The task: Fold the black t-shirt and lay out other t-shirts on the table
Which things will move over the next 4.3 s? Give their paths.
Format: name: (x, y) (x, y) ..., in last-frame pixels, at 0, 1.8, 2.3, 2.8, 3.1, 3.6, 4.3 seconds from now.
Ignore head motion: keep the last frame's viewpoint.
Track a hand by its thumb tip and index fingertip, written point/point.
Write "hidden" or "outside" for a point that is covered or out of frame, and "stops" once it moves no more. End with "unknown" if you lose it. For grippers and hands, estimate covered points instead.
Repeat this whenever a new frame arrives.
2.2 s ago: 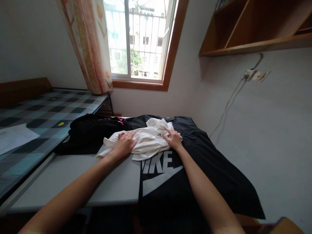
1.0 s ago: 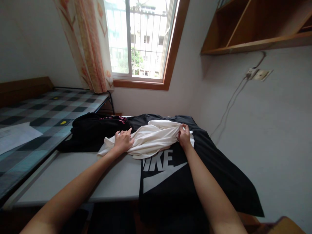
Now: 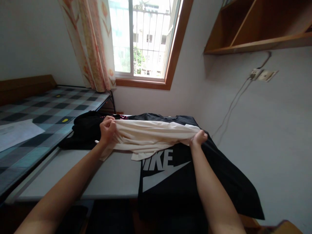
white t-shirt: (150, 135) (147, 141) (147, 139) (145, 137) (147, 136) (143, 137) (147, 134)
left hand: (115, 119)/(116, 126) (139, 140)/(139, 134) (135, 129)/(136, 130) (124, 120)/(123, 118) (129, 149)/(134, 134) (119, 143)/(124, 136) (130, 132)/(129, 127)
right hand: (201, 129)/(200, 128) (171, 131)/(177, 137) (179, 125)/(179, 132) (181, 125)/(180, 126) (177, 126)/(176, 126) (158, 136)/(159, 139) (158, 137)/(159, 135)

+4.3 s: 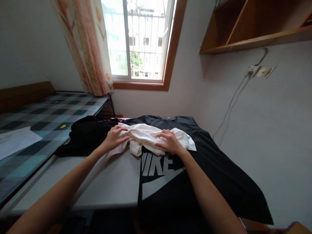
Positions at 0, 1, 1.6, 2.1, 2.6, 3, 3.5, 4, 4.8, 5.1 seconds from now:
white t-shirt: (145, 137) (141, 137) (147, 139) (146, 134) (132, 134) (128, 133) (125, 129) (124, 134) (125, 135) (127, 139)
left hand: (128, 136)/(127, 131) (94, 119)/(96, 124) (143, 145)/(144, 141) (135, 123)/(137, 122) (110, 123)/(108, 119) (144, 137)/(146, 136) unknown
right hand: (156, 140)/(157, 138) (184, 124)/(180, 125) (179, 129)/(175, 127) (187, 125)/(189, 118) (165, 135)/(165, 126) (159, 141)/(156, 136) (161, 137)/(161, 130) (172, 128)/(172, 128) (168, 130)/(168, 132) (168, 132)/(169, 135)

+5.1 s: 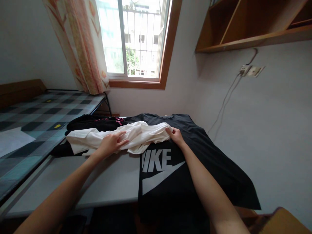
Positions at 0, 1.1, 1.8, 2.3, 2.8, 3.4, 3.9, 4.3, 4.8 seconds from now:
white t-shirt: (126, 137) (123, 137) (153, 147) (175, 154) (175, 159) (182, 153) (183, 164) (184, 171) (182, 167)
left hand: (127, 140)/(125, 132) (117, 142)/(113, 138) unknown
right hand: (166, 129)/(167, 132) (149, 134)/(148, 130) unknown

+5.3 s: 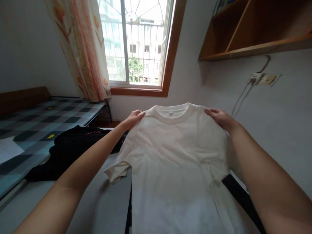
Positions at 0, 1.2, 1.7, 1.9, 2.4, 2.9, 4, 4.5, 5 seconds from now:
white t-shirt: (175, 169) (168, 167) (165, 166) (165, 166) (166, 167) (166, 168) (166, 169) stops
left hand: (146, 115)/(145, 118) (144, 126)/(142, 126) (143, 126)/(141, 127) (143, 126)/(142, 127) (134, 130)/(132, 133) (137, 136)/(138, 133) (123, 129)/(121, 130) (114, 129)/(112, 128) (149, 139)/(147, 134)
right hand: (203, 115)/(201, 116) (185, 125)/(184, 126) (183, 125)/(182, 125) (164, 124)/(163, 123) (149, 129)/(150, 127) (150, 130)/(150, 128) (151, 129)/(153, 126) (151, 129)/(153, 127) (155, 127)/(155, 125)

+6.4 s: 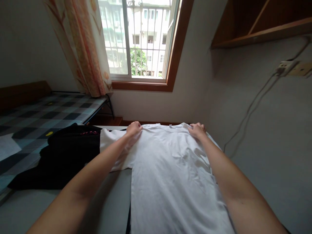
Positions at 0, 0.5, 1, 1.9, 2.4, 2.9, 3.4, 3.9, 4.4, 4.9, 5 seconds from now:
white t-shirt: (173, 175) (172, 171) (173, 173) (178, 173) (175, 172) (171, 168) (175, 174) (175, 180) stops
left hand: (142, 127)/(141, 127) (141, 120)/(140, 121) (142, 124)/(140, 125) (142, 124)/(140, 125) (142, 124)/(140, 125) (142, 123)/(140, 125) (143, 124)/(140, 125) (141, 124)/(139, 124) (110, 121)/(113, 132) (109, 140)/(105, 142) (108, 140)/(105, 141)
right hand: (189, 128)/(190, 125) (194, 120)/(193, 120) (191, 124)/(189, 122) unknown

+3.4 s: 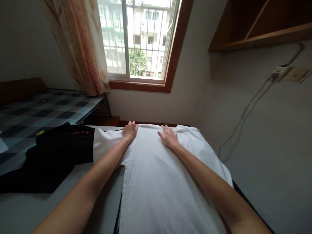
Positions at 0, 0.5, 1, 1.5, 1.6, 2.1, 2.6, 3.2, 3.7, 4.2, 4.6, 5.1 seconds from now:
white t-shirt: (168, 177) (168, 183) (168, 185) (167, 185) (168, 185) (170, 184) (169, 185) (171, 183) (169, 185) (169, 186) (170, 187) (170, 191)
black t-shirt with pink print: (55, 155) (55, 155) (55, 155) (55, 155) (55, 155) (36, 172) (19, 184) stops
left hand: (138, 125)/(135, 126) (136, 125)/(134, 125) (104, 121)/(107, 133) (101, 141)/(97, 143) (100, 141)/(97, 142) (85, 151)/(90, 127) (97, 149)/(99, 148) (111, 133)/(109, 133) (113, 133)/(112, 131) (136, 147)/(133, 138) stops
right hand: (159, 132)/(163, 126) (152, 138)/(155, 131) (157, 136)/(157, 133) (156, 136)/(157, 133) (156, 136)/(157, 133) (138, 143)/(140, 135) (118, 159)/(119, 146) (121, 153)/(121, 144) (130, 146)/(130, 140) (159, 132)/(160, 129) (182, 139)/(183, 135) unknown

